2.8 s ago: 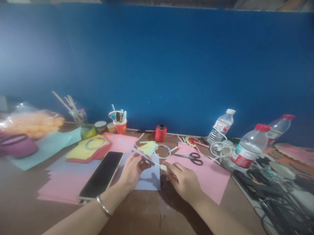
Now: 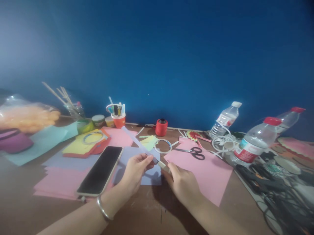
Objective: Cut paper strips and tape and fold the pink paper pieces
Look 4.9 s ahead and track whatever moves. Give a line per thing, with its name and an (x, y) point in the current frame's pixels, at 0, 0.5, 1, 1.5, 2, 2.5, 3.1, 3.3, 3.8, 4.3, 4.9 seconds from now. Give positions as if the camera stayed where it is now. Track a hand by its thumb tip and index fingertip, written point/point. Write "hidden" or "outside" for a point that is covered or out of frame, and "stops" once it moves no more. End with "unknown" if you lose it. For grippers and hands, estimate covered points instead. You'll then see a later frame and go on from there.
lavender paper strip: (138, 144) (139, 149) (139, 147) (138, 145) (141, 147) (140, 150) stops

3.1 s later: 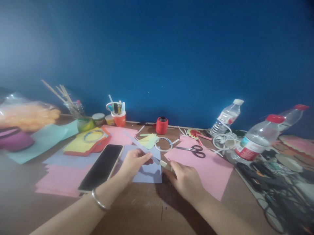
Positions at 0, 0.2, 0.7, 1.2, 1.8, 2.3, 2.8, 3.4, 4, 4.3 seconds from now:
left hand: (152, 154)/(152, 157) (154, 154)/(154, 154) (156, 157)/(152, 156) (156, 158)/(153, 156) (157, 159)/(153, 158) (157, 158)/(152, 157) (157, 158)/(153, 158) (155, 155)/(156, 157) (155, 154)/(154, 155) (157, 156)/(153, 154)

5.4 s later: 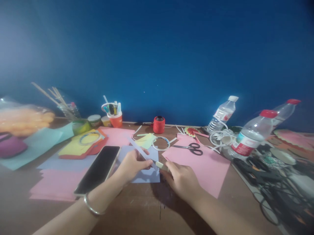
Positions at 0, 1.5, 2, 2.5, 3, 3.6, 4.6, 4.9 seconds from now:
lavender paper strip: (142, 153) (144, 150) (144, 150) (144, 150) (146, 153) (147, 150) (131, 154) (128, 160)
left hand: (154, 160)/(148, 154) (153, 158)/(152, 161) (151, 154)/(152, 155) (152, 157)/(152, 160) (155, 160)/(153, 164) (152, 157)/(152, 159) (150, 158)/(150, 159) (148, 162)/(149, 162)
right hand: (164, 170)/(168, 172) (164, 170)/(167, 171) (164, 169)/(167, 170) (164, 169)/(167, 172) (165, 169)/(167, 172) (165, 169)/(166, 169) (173, 165)/(168, 160) (172, 164)/(168, 161)

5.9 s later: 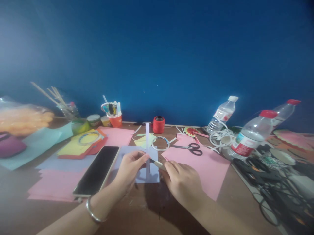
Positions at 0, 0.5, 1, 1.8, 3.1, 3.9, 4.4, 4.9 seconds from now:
right hand: (164, 168)/(166, 168) (165, 168)/(167, 169) (165, 168)/(166, 168) (169, 169)/(167, 173) (170, 170)/(166, 170) (172, 172)/(168, 174) stops

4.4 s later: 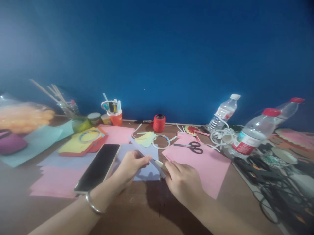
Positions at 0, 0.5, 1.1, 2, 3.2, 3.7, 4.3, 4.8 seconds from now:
left hand: (152, 156)/(148, 161) (152, 157)/(149, 160) (150, 153)/(148, 156) (152, 156)/(149, 160) (149, 153)/(152, 153) (151, 154)/(152, 157) stops
right hand: (173, 171)/(168, 173) (172, 170)/(167, 171) (169, 167)/(168, 171) (173, 170)/(168, 172) (165, 166)/(167, 171) stops

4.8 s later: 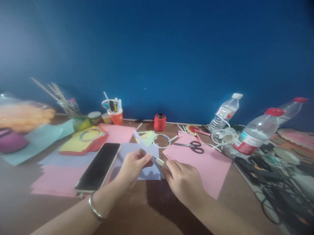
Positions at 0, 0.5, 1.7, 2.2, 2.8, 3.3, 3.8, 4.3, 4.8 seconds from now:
lavender paper strip: (149, 153) (150, 154) (151, 155) (152, 155) (152, 156) (152, 157) (154, 160) stops

